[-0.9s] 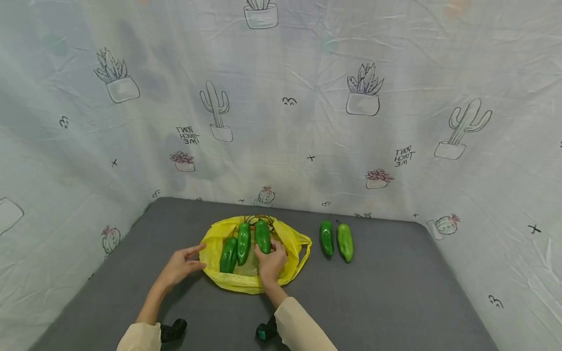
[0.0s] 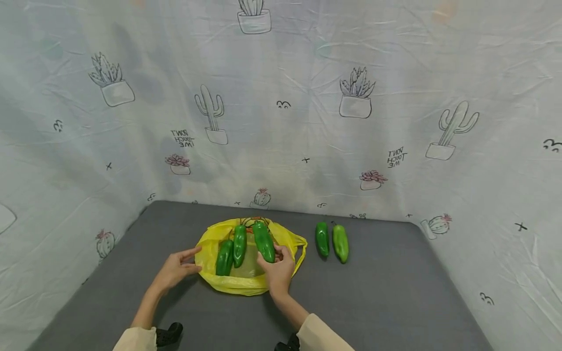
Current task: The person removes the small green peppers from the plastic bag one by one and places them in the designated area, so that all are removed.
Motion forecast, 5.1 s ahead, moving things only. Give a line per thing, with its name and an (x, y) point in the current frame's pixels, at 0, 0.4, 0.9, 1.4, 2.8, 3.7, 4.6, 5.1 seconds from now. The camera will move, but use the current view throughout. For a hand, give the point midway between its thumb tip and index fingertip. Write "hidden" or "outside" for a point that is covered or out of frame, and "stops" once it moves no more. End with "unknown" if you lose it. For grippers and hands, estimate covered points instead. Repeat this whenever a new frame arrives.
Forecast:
small green pepper: (263, 241) (273, 241) (292, 240) (308, 239) (372, 241) (374, 242) (363, 240) (363, 240)
right hand: (261, 251) (271, 251) (288, 250) (306, 250) (371, 250) (374, 249) (363, 246) (362, 245)

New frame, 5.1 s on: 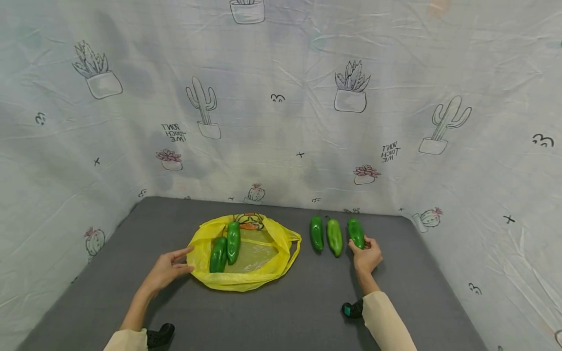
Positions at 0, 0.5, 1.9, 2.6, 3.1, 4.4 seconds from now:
right hand: (356, 240) (355, 240) (352, 241) (364, 235) (339, 233) (254, 249)

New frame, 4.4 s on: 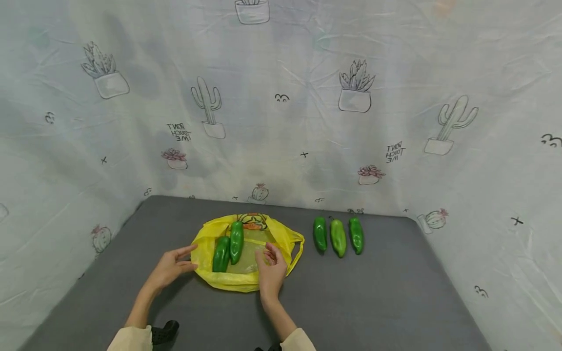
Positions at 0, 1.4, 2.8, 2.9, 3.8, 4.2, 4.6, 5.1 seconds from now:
small green pepper: (236, 242) (237, 241) (237, 238) (238, 238) (245, 236) (249, 236) (251, 239) (261, 236)
right hand: (257, 248) (231, 250) (233, 247) (235, 247) (243, 241) (245, 241) (248, 246) (258, 243)

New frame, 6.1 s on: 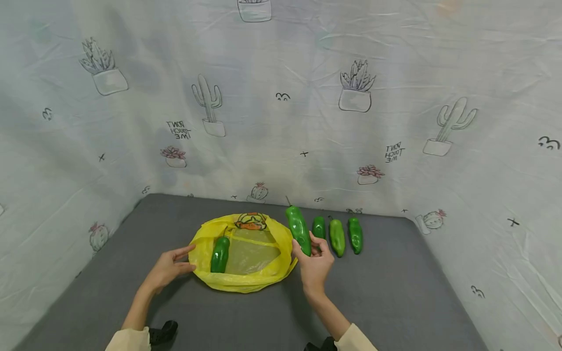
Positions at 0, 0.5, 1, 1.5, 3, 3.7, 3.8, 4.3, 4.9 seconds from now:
small green pepper: (299, 230) (326, 232) (352, 233) (370, 237) (381, 235) (374, 236) stops
right hand: (297, 241) (324, 243) (352, 243) (369, 246) (382, 241) (376, 243) (376, 243) (377, 244) (384, 240)

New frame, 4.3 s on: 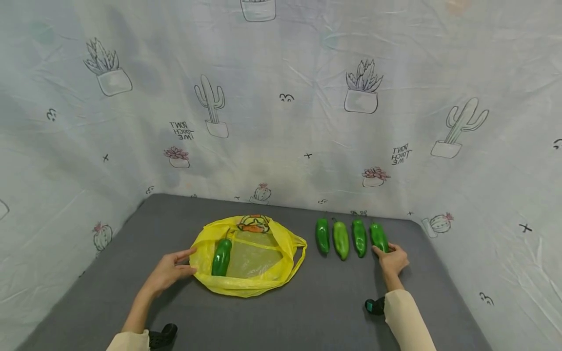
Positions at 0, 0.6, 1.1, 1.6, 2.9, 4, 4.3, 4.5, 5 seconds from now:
small green pepper: (221, 257) (221, 257) (221, 257) (221, 257) (221, 257) (226, 254) (230, 248) (232, 250) (249, 243)
right hand: (382, 247) (389, 244) (365, 234) (341, 243) (233, 251) (217, 261) (224, 253) (227, 255) (242, 248)

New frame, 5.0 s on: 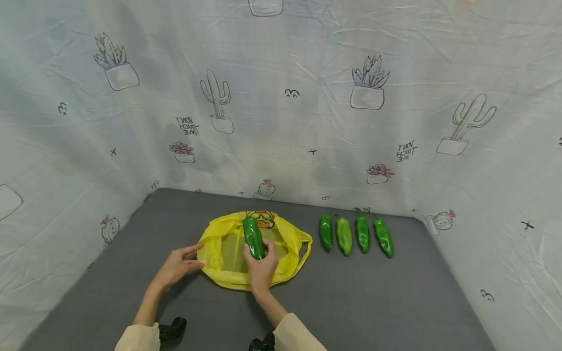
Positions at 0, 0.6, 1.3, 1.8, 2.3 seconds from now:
small green pepper: (254, 238) (295, 239) (324, 265) (331, 271) (330, 272)
right hand: (247, 243) (289, 245) (318, 270) (327, 279) (326, 281)

